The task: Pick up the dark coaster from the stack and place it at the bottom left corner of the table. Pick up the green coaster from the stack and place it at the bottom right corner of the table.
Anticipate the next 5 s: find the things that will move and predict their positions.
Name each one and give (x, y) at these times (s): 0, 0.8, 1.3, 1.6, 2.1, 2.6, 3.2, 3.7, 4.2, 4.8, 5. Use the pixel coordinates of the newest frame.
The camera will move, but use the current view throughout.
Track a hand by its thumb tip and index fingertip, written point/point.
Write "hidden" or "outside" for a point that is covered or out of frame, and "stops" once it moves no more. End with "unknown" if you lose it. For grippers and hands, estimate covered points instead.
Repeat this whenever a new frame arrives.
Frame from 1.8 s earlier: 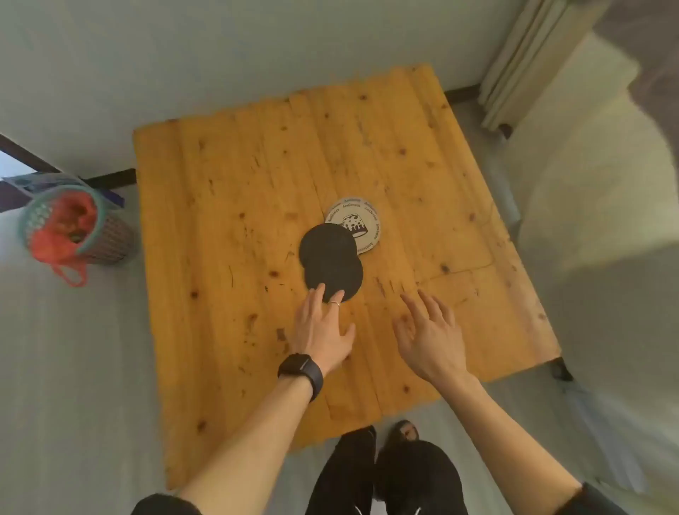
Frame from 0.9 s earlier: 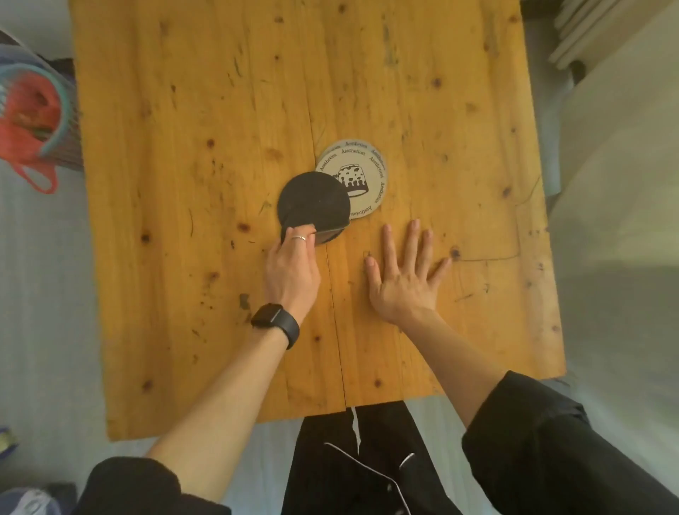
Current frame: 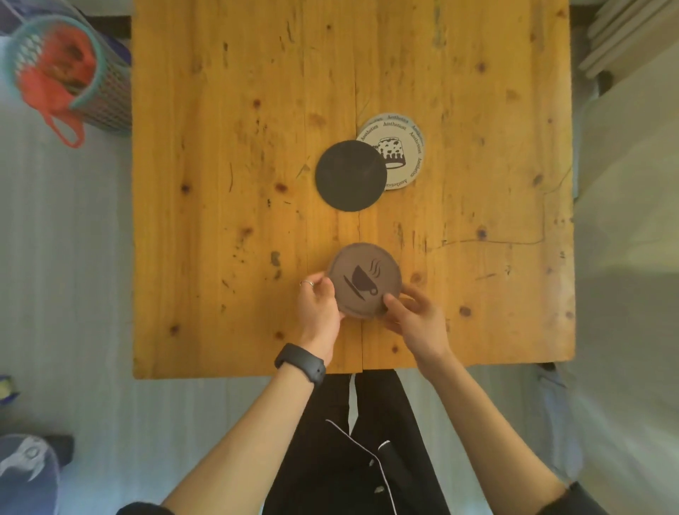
dark brown coaster with coffee cup print: (364, 280) (361, 318) stops
green coaster with dotted teapot print: (351, 175) (351, 175) (351, 175) (351, 175) (351, 175) (351, 175) (352, 178) (353, 157) (442, 280) outside outside
left hand: (324, 280)/(328, 273) (335, 308)/(326, 308) (336, 312)/(325, 314) (335, 312)/(325, 314) (336, 314)/(324, 314) (338, 319)/(338, 302) (363, 211)/(344, 175) (331, 177)/(345, 148) (413, 249)/(416, 232) outside outside
right hand: (386, 293)/(390, 285) (389, 311)/(394, 307) (391, 308)/(393, 300) (391, 311)/(395, 304) (390, 313)/(396, 306) (390, 311)/(394, 306) (389, 235)/(412, 201) (382, 245)/(407, 200) (543, 307)/(501, 297) outside outside

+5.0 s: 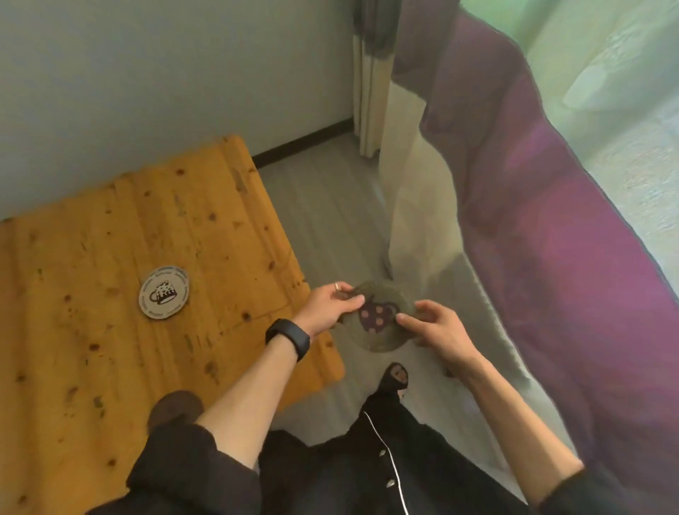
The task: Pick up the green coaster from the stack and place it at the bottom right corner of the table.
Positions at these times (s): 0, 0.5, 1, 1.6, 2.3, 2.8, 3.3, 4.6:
green coaster with dotted teapot print: (377, 315) (385, 263) (306, 237) (258, 218) (257, 242) stops
left hand: (364, 298)/(360, 298) (371, 265)/(359, 267) (296, 251)/(289, 256) (263, 229)/(267, 239) (260, 259)/(264, 260) (258, 260)/(263, 261) (259, 257)/(262, 259) (232, 263)/(238, 269)
right hand: (396, 317)/(401, 314) (398, 255)/(398, 245) (318, 220)/(314, 214) (252, 202)/(252, 202) (249, 226)/(250, 224) (250, 229)/(250, 225) (250, 226)/(250, 224) (228, 235)/(225, 238)

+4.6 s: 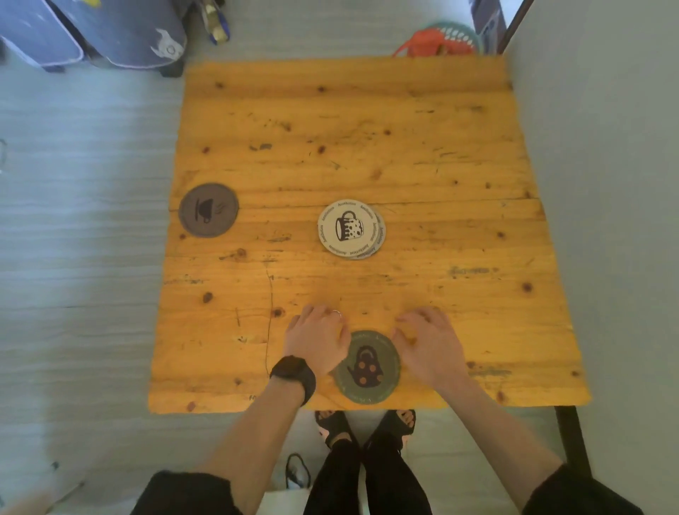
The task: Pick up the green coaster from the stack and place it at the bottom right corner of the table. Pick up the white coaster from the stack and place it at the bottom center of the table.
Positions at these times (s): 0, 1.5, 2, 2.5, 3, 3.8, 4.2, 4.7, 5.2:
white coaster with mug print: (349, 227) (449, 335) outside outside outside (524, 161) (506, 171) (497, 201) (498, 202)
left hand: (345, 324)/(342, 323) (414, 315)/(417, 312) outside/(676, 430) outside outside/(664, 212) (529, 173)/(516, 182) (521, 180)/(511, 191) (502, 219)/(498, 227) (505, 221)/(502, 229)
right hand: (393, 328)/(396, 320) (499, 350)/(477, 341) outside outside outside (534, 135)/(536, 126) (510, 151)/(502, 147) (496, 178)/(499, 176) (495, 180)/(496, 177)

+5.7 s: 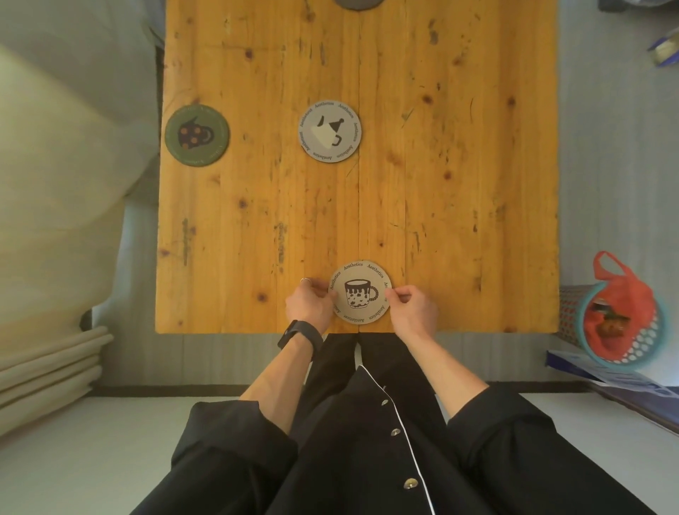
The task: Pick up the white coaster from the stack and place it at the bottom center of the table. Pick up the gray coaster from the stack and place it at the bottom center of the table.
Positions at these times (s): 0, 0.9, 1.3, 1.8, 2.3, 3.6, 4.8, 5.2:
gray coaster with teapot print: (330, 131) (330, 131) (330, 131) (331, 130) (405, 196) outside (577, 75) (549, 113)
left hand: (333, 289)/(324, 286) (335, 290)/(327, 287) (336, 207)/(321, 193) (319, 158)/(324, 140) (373, 204)/(392, 191) outside (585, 95)/(564, 107) (555, 134)/(544, 139)
right hand: (388, 288)/(392, 293) (384, 291)/(391, 296) (380, 234)/(400, 213) (378, 226)/(397, 182) (428, 160)/(401, 193) outside (590, 40)/(586, 30) (555, 83)/(554, 78)

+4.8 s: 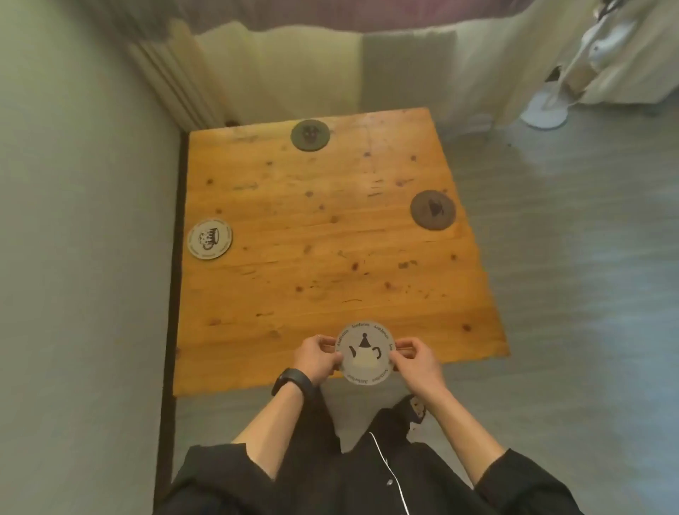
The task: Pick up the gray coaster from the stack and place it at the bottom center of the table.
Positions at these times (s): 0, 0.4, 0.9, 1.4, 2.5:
gray coaster with teapot print: (365, 354) (345, 351) (333, 337) stops
left hand: (343, 355)/(337, 345) (324, 352)/(320, 344) (311, 336)/(308, 336) (311, 336)/(308, 335) (319, 323)/(314, 318)
right hand: (388, 353)/(392, 347) (369, 350)/(371, 347) (356, 333)/(360, 333) (356, 333)/(360, 334) (353, 324)/(353, 323)

